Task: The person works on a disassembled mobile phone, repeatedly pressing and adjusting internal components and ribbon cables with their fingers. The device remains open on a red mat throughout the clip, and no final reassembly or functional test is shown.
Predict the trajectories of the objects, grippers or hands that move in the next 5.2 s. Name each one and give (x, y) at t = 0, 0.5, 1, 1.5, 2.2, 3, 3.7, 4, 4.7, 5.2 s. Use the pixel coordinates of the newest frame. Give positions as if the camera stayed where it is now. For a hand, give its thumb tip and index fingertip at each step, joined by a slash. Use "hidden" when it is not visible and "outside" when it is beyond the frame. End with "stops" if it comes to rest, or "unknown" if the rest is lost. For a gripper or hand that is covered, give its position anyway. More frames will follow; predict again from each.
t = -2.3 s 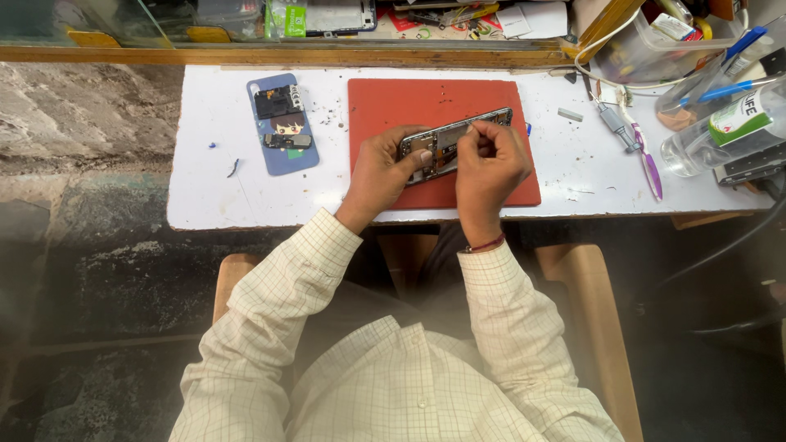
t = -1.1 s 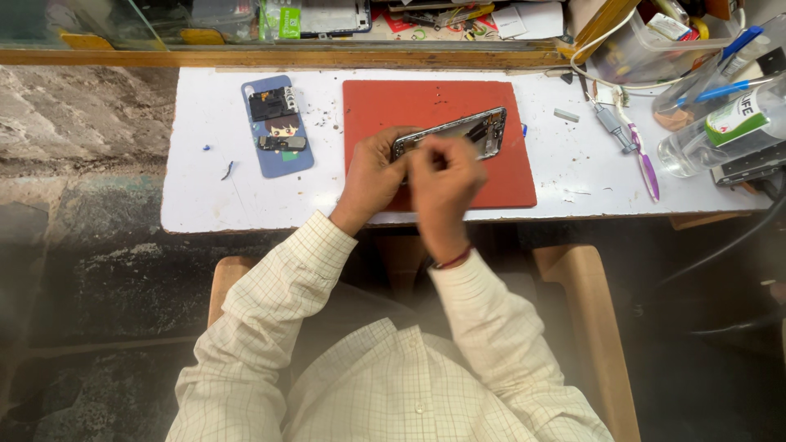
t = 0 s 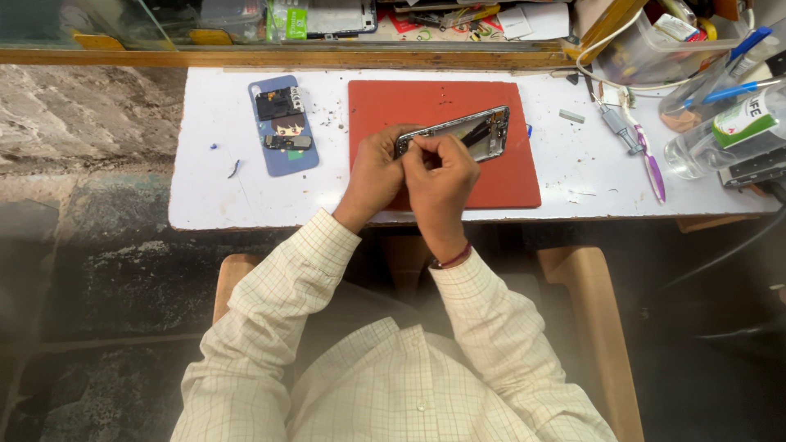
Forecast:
left hand: (420, 147)/(426, 139) (420, 151)/(422, 133) (421, 135)/(420, 119) (422, 124)/(416, 120) (420, 118)/(411, 115) (426, 133)/(432, 127) (429, 133)/(434, 129) (429, 133)/(432, 130) (438, 137)/(435, 128) (434, 129)/(430, 125)
right hand: (412, 147)/(417, 148) (511, 113)/(513, 117) (512, 118)/(514, 119) (510, 119)/(514, 120) (509, 120)/(513, 122) (513, 125)/(517, 124) stops

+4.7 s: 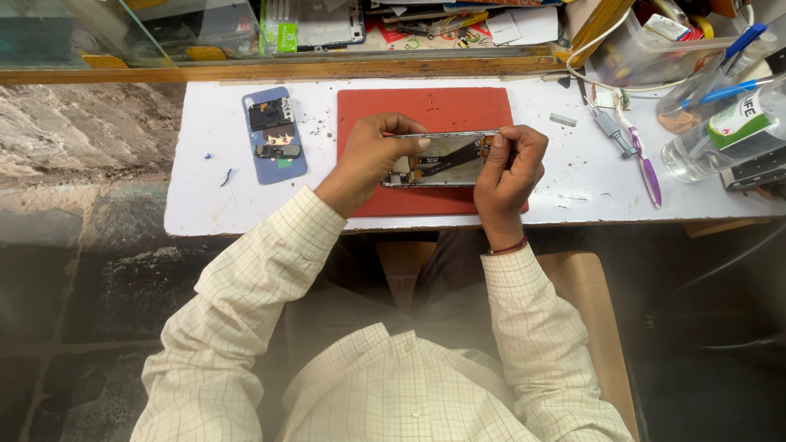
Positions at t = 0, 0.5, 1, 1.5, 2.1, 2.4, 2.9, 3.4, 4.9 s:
left hand: (424, 144)/(422, 135) (417, 136)/(414, 132) (413, 130)/(408, 135) (416, 136)/(418, 127) (382, 89)/(374, 90) (386, 81)/(368, 45) (462, 137)/(432, 142) (358, 123)/(368, 117) (421, 167)/(424, 136)
right hand: (500, 133)/(505, 132) (499, 133)/(504, 132) (498, 132)/(505, 131) (499, 130)/(504, 130) (500, 130)/(504, 129) (499, 132)/(504, 130) (498, 133)/(504, 131) (511, 127)/(516, 128) (483, 130)/(487, 124)

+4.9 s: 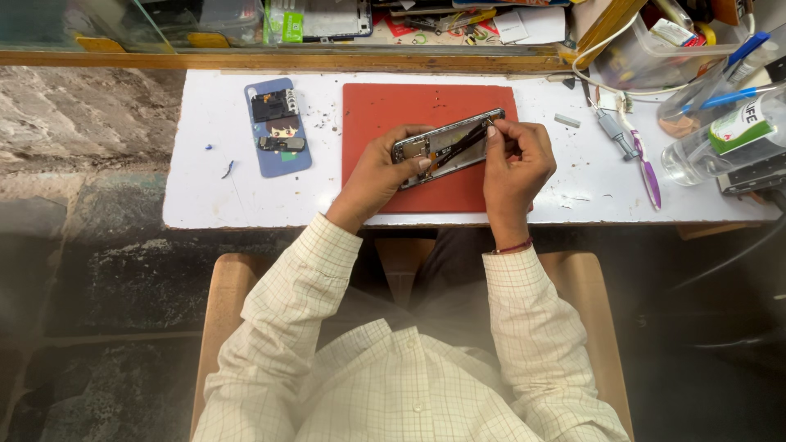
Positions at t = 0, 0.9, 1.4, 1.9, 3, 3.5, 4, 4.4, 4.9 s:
right hand: (493, 126)/(497, 121) (436, 147)/(437, 144) (461, 135)/(461, 138) (457, 138)/(457, 139) (452, 140)/(452, 142) (458, 133)/(460, 135) (461, 133)/(461, 136) (471, 126)/(472, 126) (479, 131)/(478, 121)

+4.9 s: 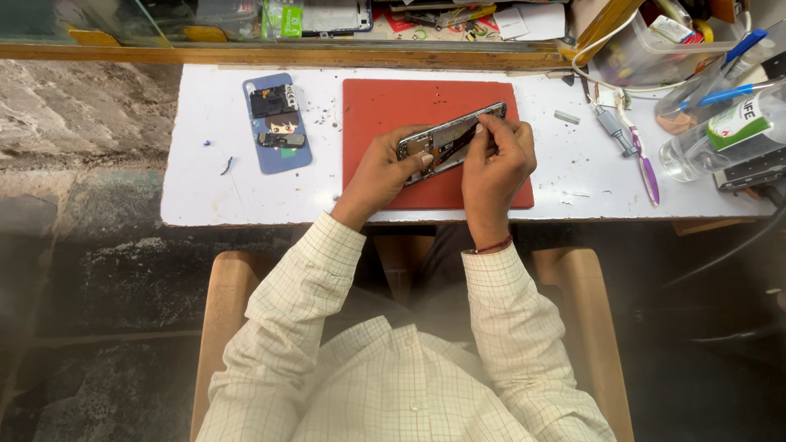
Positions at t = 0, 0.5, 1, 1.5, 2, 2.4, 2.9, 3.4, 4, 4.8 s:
right hand: (481, 127)/(480, 117) (459, 135)/(458, 129) (471, 128)/(468, 123) (468, 129)/(468, 124) (466, 131)/(464, 125) (463, 132)/(462, 127) (474, 126)/(473, 121) (454, 131)/(451, 126) (468, 125)/(465, 121) (469, 126)/(468, 123)

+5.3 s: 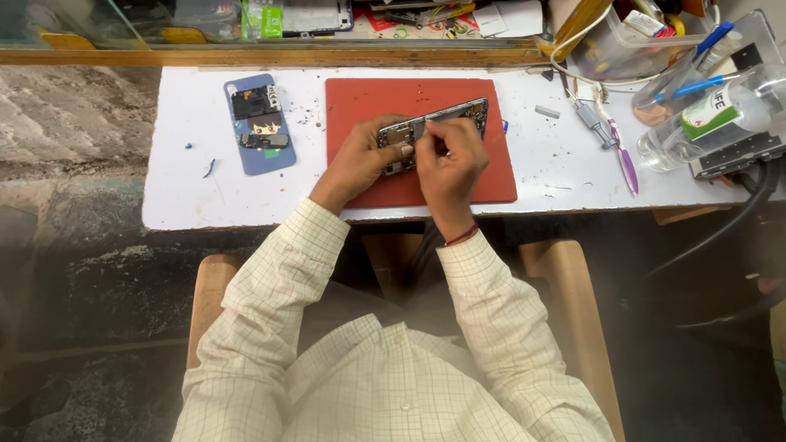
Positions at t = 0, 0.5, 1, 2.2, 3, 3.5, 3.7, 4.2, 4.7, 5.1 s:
right hand: (440, 127)/(438, 124) (449, 122)/(445, 119) (426, 134)/(423, 131) (416, 131)/(414, 124) (421, 131)/(419, 125) (417, 129)/(413, 126) (416, 130)/(412, 126) (423, 132)/(420, 129) (415, 132)/(413, 126) (431, 127)/(428, 126)

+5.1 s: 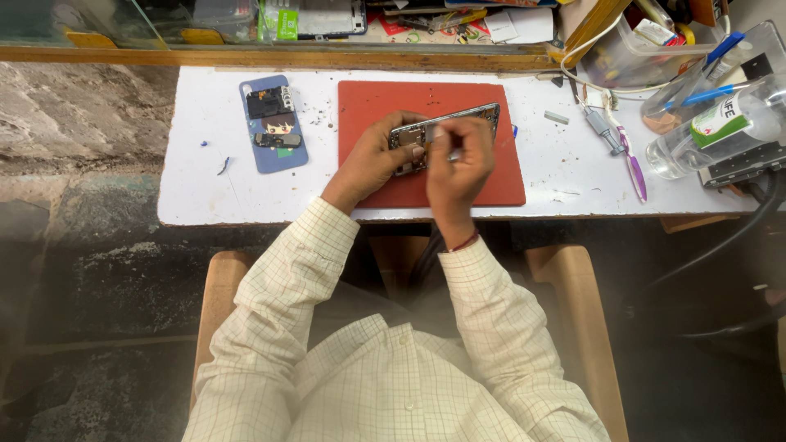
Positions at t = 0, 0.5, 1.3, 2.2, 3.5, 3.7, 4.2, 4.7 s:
left hand: (421, 149)/(426, 122) (417, 135)/(414, 110) (408, 117)/(403, 117) (407, 119)/(413, 115) (414, 143)/(416, 135) (413, 143)/(418, 143) stops
right hand: (443, 130)/(440, 129) (490, 114)/(492, 113) (490, 113)/(490, 113) (489, 114)/(490, 114) (423, 132)/(424, 128) (422, 132)/(422, 129) (426, 133)/(426, 128) (417, 136)/(417, 131)

